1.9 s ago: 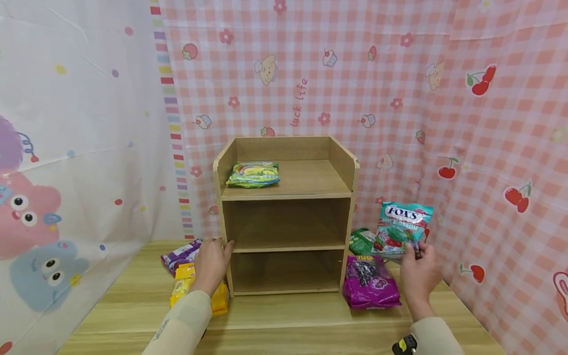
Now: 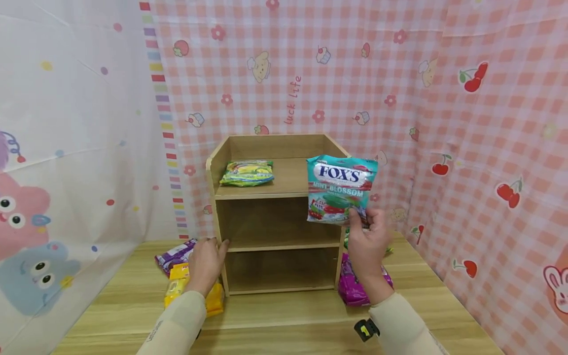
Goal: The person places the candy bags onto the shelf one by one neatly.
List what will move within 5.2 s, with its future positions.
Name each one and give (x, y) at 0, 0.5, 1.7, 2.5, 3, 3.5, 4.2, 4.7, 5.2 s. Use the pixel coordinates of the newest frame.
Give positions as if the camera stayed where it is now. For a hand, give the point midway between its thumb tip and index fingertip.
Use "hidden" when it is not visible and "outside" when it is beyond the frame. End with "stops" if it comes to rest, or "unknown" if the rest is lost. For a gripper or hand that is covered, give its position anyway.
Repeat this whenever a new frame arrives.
teal Fox's Mint Blossom candy bag: (341, 189) (318, 182) (312, 186) (311, 182) (312, 181) (311, 179) (311, 176) stops
right hand: (350, 207) (331, 192) (324, 191) (310, 194) (297, 204) (295, 205) (295, 201) stops

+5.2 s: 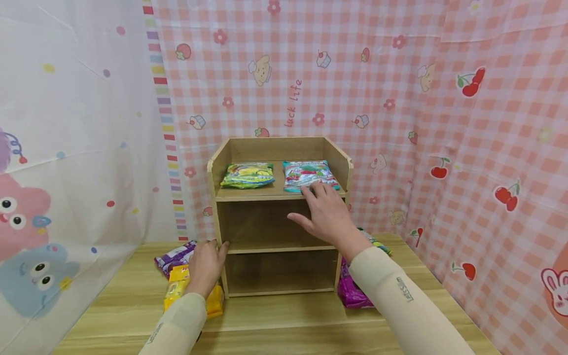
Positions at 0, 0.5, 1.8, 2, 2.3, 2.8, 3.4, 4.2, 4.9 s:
right hand: (294, 199) (295, 197) (298, 198) (303, 199) (330, 199) (367, 209) (381, 237) (375, 259) unknown

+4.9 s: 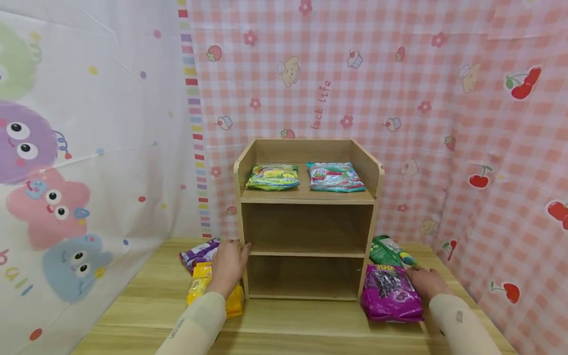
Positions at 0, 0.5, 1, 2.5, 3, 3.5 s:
green Fox's Spring Tea candy bag: (391, 252) (390, 252) (398, 255) (438, 256) (432, 280) (434, 277)

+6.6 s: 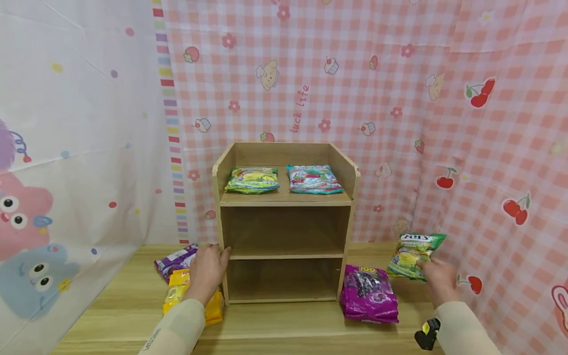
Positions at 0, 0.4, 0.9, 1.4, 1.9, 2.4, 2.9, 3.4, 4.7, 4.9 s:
green Fox's Spring Tea candy bag: (418, 257) (421, 245) (407, 229) (397, 223) (380, 223) (351, 230) (327, 238) (317, 254) (315, 249) (315, 248)

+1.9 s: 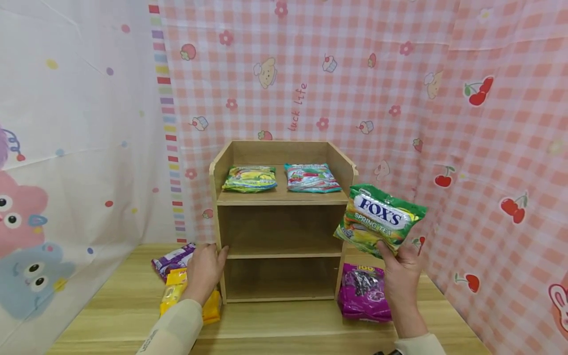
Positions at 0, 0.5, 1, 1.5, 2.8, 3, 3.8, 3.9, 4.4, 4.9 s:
green Fox's Spring Tea candy bag: (378, 222) (349, 229) (325, 237) (315, 253) (313, 248) (313, 248) (314, 245) (314, 244) (314, 241) (314, 239)
right hand: (377, 230) (351, 239) (333, 245) (325, 249) (335, 247) (320, 253) (311, 254) (311, 252) (303, 258) (302, 259)

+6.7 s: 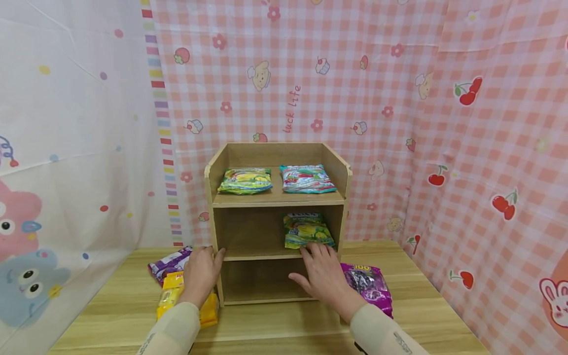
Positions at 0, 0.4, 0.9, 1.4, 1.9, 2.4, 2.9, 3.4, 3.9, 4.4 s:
left hand: (221, 253) (221, 253) (221, 253) (221, 253) (221, 253) (222, 252) (221, 252) (220, 249) (219, 254) (203, 268)
right hand: (294, 257) (293, 256) (292, 255) (296, 253) (310, 245) (339, 228) (334, 235) stops

